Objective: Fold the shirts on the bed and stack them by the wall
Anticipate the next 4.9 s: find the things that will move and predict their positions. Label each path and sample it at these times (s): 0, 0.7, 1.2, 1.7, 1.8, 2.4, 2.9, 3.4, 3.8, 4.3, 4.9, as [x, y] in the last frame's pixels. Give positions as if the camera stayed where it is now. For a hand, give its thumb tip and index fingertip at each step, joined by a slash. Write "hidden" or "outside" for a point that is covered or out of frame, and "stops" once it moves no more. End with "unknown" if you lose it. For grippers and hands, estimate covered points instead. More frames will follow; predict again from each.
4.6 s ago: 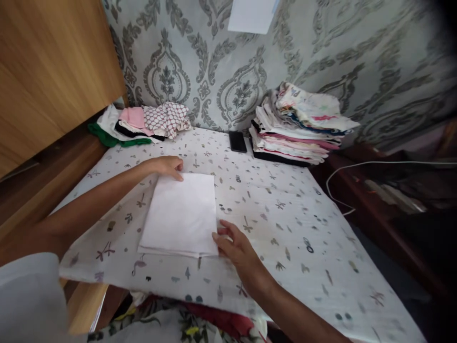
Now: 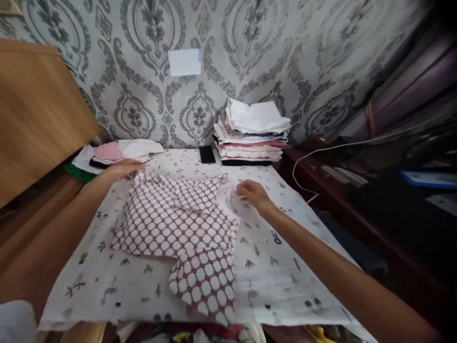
red and white lattice-pattern shirt: [180, 224] [179, 220] [179, 211] [176, 206] [176, 206] [175, 204] [173, 203] [170, 205] [163, 209] [165, 208] [169, 205]
left hand: [148, 164]/[144, 167] [144, 187]/[146, 184] [144, 175]/[141, 175] [143, 176]/[140, 175] [144, 180]/[140, 176] [133, 175]/[130, 178] [128, 228]/[126, 225] [118, 227]/[113, 235] [173, 251]/[179, 253] [183, 271]/[180, 284] [99, 240]/[118, 239]
right hand: [236, 185]/[237, 187] [214, 203]/[208, 207] unknown

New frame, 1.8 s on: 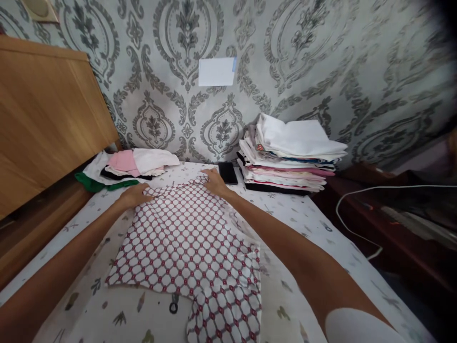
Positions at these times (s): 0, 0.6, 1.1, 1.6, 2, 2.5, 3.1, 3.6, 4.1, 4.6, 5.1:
red and white lattice-pattern shirt: [188, 238] [188, 238] [189, 242] [187, 250] [184, 257] [184, 252] [186, 247] [181, 251] [181, 249] [185, 239] [184, 238]
left hand: [153, 198]/[150, 193] [142, 192]/[138, 194] [127, 272]/[125, 262] [115, 269]/[108, 277] [184, 342]/[190, 330] outside [89, 283]/[112, 281] outside/[220, 331] outside [166, 203]/[169, 196] [161, 187]/[165, 184]
right hand: [207, 183]/[202, 172] [208, 190]/[207, 181] [241, 324]/[253, 329] outside/[252, 338] outside outside outside outside [244, 327]/outside [217, 244]/[213, 229] [210, 175]/[209, 172]

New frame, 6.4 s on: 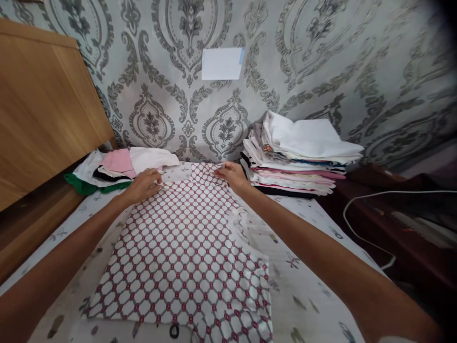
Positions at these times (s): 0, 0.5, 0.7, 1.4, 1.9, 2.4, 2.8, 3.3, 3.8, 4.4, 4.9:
red and white lattice-pattern shirt: [186, 246] [185, 268] [187, 268] [185, 267] [186, 263] [186, 262] [187, 267] [190, 267] [187, 274] [183, 264] [184, 262]
left hand: [159, 186]/[159, 186] [146, 211]/[149, 213] [148, 219]/[150, 219] [149, 197]/[142, 203] [166, 206]/[167, 195] [151, 212]/[149, 196] [185, 235]/[191, 216] [194, 245]/[200, 228] [162, 250]/[168, 250] [171, 229]/[173, 220] [160, 220]/[154, 219]
right hand: [214, 168]/[218, 169] [233, 229]/[229, 226] [237, 238]/[232, 235] [236, 202]/[234, 204] [224, 204]/[220, 194] [221, 217]/[220, 201] [227, 243]/[222, 230] [251, 280]/[238, 269] [179, 244]/[176, 239] [167, 209]/[165, 212] [188, 212]/[184, 209]

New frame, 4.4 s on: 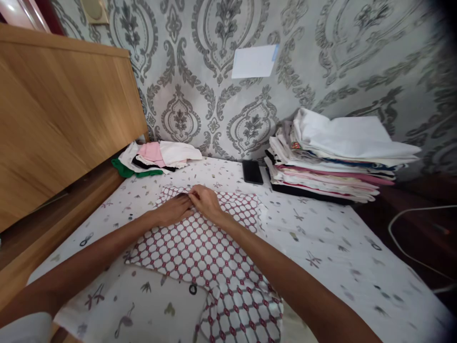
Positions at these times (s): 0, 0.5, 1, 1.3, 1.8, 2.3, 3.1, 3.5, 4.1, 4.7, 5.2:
red and white lattice-pattern shirt: [202, 243] [203, 242] [206, 240] [204, 241] [205, 240] [204, 237] [207, 244] [204, 222] [205, 223] [206, 219] [206, 218]
left hand: [194, 211]/[196, 206] [185, 204]/[178, 203] [171, 187]/[165, 186] [190, 194]/[190, 189] [190, 199]/[190, 187] [166, 196]/[162, 184] [140, 254]/[156, 252] [154, 229]/[154, 223] unknown
right hand: [191, 195]/[189, 197] [209, 200]/[206, 198] [249, 195]/[244, 195] [255, 193]/[255, 199] [256, 193]/[256, 188] [246, 203]/[250, 192] outside [262, 233]/[268, 243] [270, 262]/[269, 248] [278, 275]/[274, 249] [282, 271]/[276, 249]

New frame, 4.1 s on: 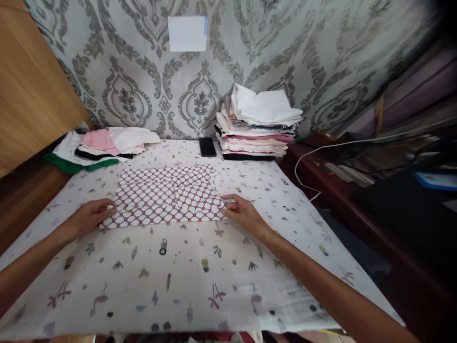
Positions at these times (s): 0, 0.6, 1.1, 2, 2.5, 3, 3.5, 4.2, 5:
right hand: [219, 208]/[220, 200] [226, 216]/[222, 200] [227, 212]/[224, 199] [227, 208]/[220, 207] [191, 195]/[190, 184] [187, 199]/[189, 185] [188, 199]/[189, 185] [188, 198]/[189, 184] [191, 195]/[191, 183]

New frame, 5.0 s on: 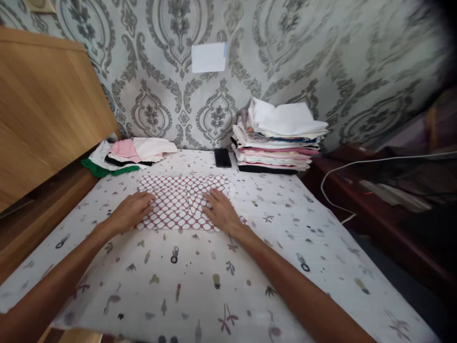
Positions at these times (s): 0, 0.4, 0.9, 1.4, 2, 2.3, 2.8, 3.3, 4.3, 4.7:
red and white lattice-pattern shirt: [181, 201] [182, 200] [182, 199] [180, 198] [183, 199] [181, 201] [175, 204] [169, 205] [170, 200] [172, 203]
left hand: [155, 205]/[158, 202] [208, 195]/[207, 182] [213, 198]/[210, 187] [212, 197]/[211, 188] [212, 198]/[212, 189] [207, 190]/[209, 183] [192, 170]/[197, 181] [187, 181]/[182, 181] [207, 176]/[208, 172] [173, 166]/[178, 168]
right hand: [205, 205]/[205, 193] [240, 199]/[238, 193] [235, 200]/[238, 205] [239, 204]/[240, 207] [228, 198]/[230, 198] [221, 193]/[221, 189] [203, 190]/[203, 182] [178, 199]/[183, 187] [174, 216]/[168, 207] [200, 204]/[203, 195]

